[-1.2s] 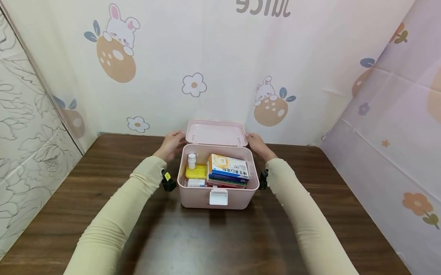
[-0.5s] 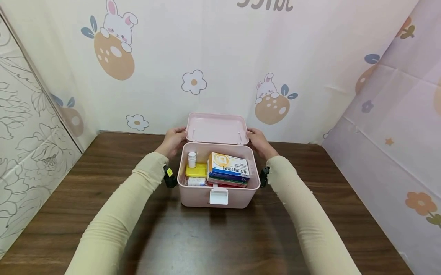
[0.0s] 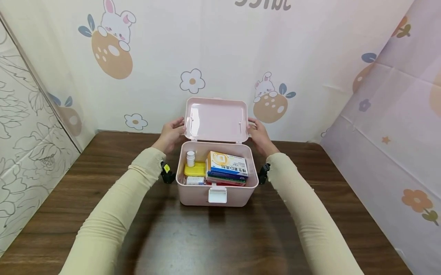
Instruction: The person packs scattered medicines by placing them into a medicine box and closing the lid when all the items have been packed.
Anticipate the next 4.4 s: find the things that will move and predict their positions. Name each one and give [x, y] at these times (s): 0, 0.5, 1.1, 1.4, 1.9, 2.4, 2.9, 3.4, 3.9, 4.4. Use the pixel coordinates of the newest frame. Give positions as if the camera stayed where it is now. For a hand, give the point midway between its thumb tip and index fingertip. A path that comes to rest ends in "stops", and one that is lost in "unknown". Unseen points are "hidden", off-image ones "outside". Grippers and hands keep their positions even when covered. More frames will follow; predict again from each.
pink medicine box lid: [216, 120] [217, 116] [219, 114] [220, 115] [221, 118] [221, 123] [222, 130] [220, 147] [218, 158] [218, 160]
left hand: [190, 123] [192, 120] [189, 114] [189, 112] [188, 110] [193, 114] [191, 128] [188, 150] [187, 165] [188, 168]
right hand: [254, 122] [257, 120] [260, 115] [264, 113] [270, 112] [268, 117] [269, 130] [267, 153] [264, 171] [263, 174]

